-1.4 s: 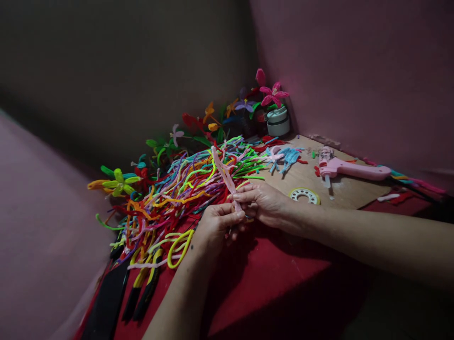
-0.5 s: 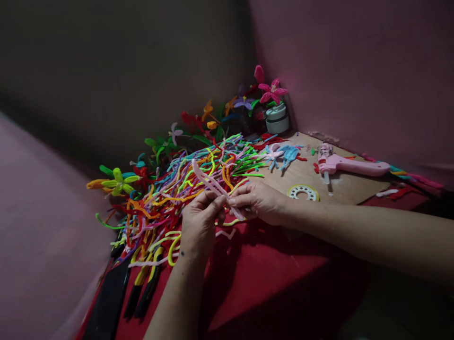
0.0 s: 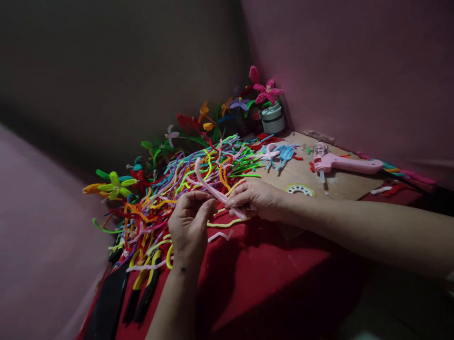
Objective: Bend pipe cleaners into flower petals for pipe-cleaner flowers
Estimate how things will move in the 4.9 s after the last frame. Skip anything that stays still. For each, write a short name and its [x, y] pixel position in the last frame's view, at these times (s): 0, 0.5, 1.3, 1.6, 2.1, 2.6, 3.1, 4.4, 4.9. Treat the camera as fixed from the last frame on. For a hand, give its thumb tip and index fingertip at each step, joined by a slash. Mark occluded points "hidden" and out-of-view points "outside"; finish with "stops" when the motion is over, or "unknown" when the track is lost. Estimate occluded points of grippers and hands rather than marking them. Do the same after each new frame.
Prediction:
light pink pipe cleaner petal: [219, 195] [223, 199] [223, 205] [221, 207] [222, 201] [226, 197] [224, 203] [225, 211] [225, 217]
left hand: [215, 201]/[209, 197] [222, 208]/[226, 207] [221, 204]/[221, 207] [222, 217]/[224, 208] [223, 209]/[223, 215] [224, 210]/[229, 211] [226, 209]/[222, 222] [222, 211]/[224, 213] [225, 207]/[226, 211]
right hand: [227, 207]/[233, 209] [232, 211]/[237, 213] [230, 205]/[230, 212] [225, 209]/[226, 214] [228, 215]/[229, 220] [228, 209]/[230, 212] [233, 212]/[231, 219] stops

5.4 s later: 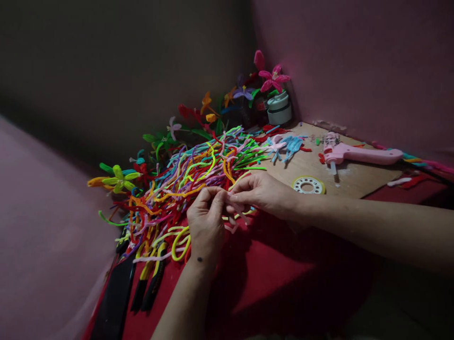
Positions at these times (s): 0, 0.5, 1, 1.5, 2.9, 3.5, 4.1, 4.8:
light pink pipe cleaner petal: [228, 197] [229, 199] [232, 202] [229, 200] [232, 199] [227, 204] [230, 209] [234, 178]
left hand: [227, 192]/[227, 196] [225, 196]/[227, 199] [223, 196]/[224, 199] [221, 192]/[220, 196] [230, 192]/[229, 202] [227, 193]/[221, 206] [230, 197]/[229, 206] [245, 193]/[247, 203]
right hand: [227, 200]/[233, 211] [228, 204]/[237, 213] [229, 211]/[238, 218] [227, 208]/[234, 217] [231, 202]/[244, 216] [226, 204]/[233, 218] [228, 212]/[231, 221] [229, 187]/[236, 194]

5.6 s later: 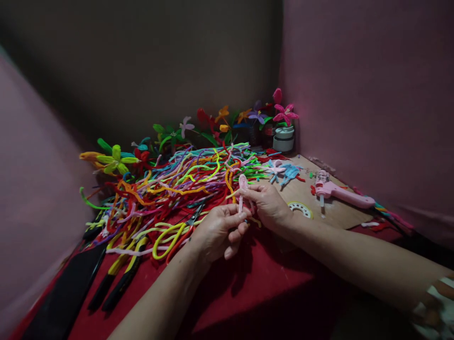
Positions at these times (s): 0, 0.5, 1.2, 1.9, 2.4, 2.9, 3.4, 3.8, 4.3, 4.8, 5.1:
light pink pipe cleaner petal: [243, 186] [246, 186] [237, 193] [231, 199] [233, 196] [236, 193] [237, 194] [237, 196] [237, 197] [242, 192] [241, 192]
left hand: [250, 215]/[252, 217] [240, 211]/[246, 200] [236, 212]/[244, 210] [232, 209]/[231, 212] [237, 213]/[240, 203] [235, 206]/[228, 208] [243, 210]/[240, 212] [239, 212]/[237, 213] [243, 210]/[237, 196] [244, 218]/[243, 205] [244, 221]/[243, 210]
right hand: [239, 191]/[238, 198] [243, 193]/[244, 192] [237, 198]/[238, 201] [232, 200]/[242, 217] [234, 208]/[236, 211] [237, 200]/[238, 202] [237, 202]/[240, 206] [236, 204]/[238, 209] [236, 201]/[239, 207] [240, 195]/[244, 199] [240, 195]/[246, 198]

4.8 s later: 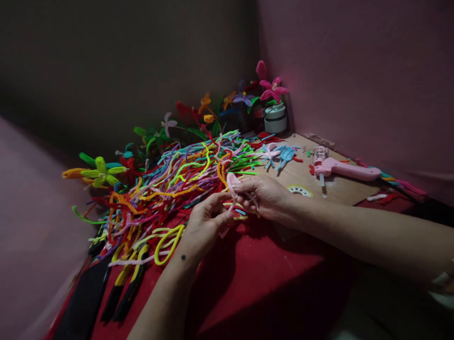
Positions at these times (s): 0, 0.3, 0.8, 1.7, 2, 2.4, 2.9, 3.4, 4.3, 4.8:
light pink pipe cleaner petal: [233, 186] [232, 186] [230, 187] [224, 189] [223, 192] stops
left hand: [239, 212]/[236, 199] [238, 216]/[238, 204] [235, 198]/[233, 197] [227, 198]/[226, 209] [223, 204]/[223, 206] [226, 204]/[224, 204] [229, 203]/[226, 204] [227, 205]/[226, 204] [227, 200]/[227, 201] [232, 202]/[229, 201]
right hand: [231, 190]/[235, 193] [231, 189]/[238, 191] [227, 195]/[234, 196] [228, 195]/[234, 204] [231, 207]/[233, 209] [230, 190]/[232, 192] [229, 202]/[230, 205] [230, 194]/[232, 196] [226, 195]/[228, 202] [225, 194]/[229, 199]

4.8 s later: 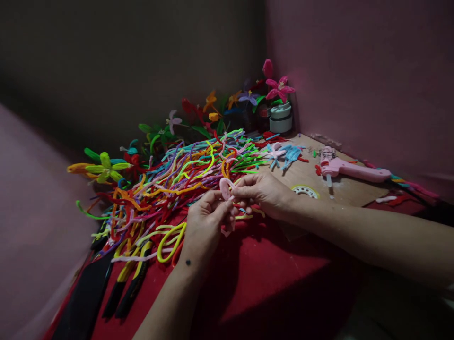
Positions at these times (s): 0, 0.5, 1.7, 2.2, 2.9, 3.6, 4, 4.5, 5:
light pink pipe cleaner petal: [226, 190] [236, 191] [231, 186] [230, 184] [225, 186] [235, 188] [236, 189] [234, 190] [223, 186]
left hand: [238, 199]/[234, 199] [247, 204]/[242, 205] [232, 200]/[232, 201] [230, 204]/[230, 207] [232, 196]/[234, 194] [232, 201]/[235, 198] [235, 204]/[237, 202] [231, 202]/[233, 200] [226, 195]/[227, 192]
right hand: [231, 191]/[234, 196] [233, 182]/[238, 191] [229, 198]/[237, 200] [232, 189]/[242, 201] [230, 193]/[234, 204] [236, 194]/[233, 197] [240, 195]/[235, 200] [237, 198]/[230, 201] [231, 198]/[230, 204]

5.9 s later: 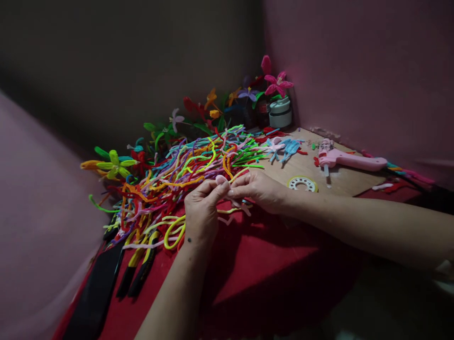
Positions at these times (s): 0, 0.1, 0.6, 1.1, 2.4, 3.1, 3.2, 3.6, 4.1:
light pink pipe cleaner petal: [223, 182] [224, 184] [229, 192] [228, 192] [234, 181] [237, 184] [238, 183] [237, 180] [235, 175]
left hand: [229, 183]/[230, 188] [230, 183]/[231, 189] [229, 179]/[227, 182] [229, 176]/[224, 184] [234, 183]/[227, 194] [242, 186]/[237, 192] [242, 187]/[237, 194] [239, 183]/[237, 186] [230, 180]/[229, 179]
right hand: [229, 196]/[238, 204] [231, 197]/[242, 203] [227, 193]/[235, 197] [228, 196]/[230, 199] [233, 182]/[237, 186] [234, 171]/[238, 182] [236, 170]/[240, 183] [236, 165]/[237, 177] [230, 177]/[237, 187]

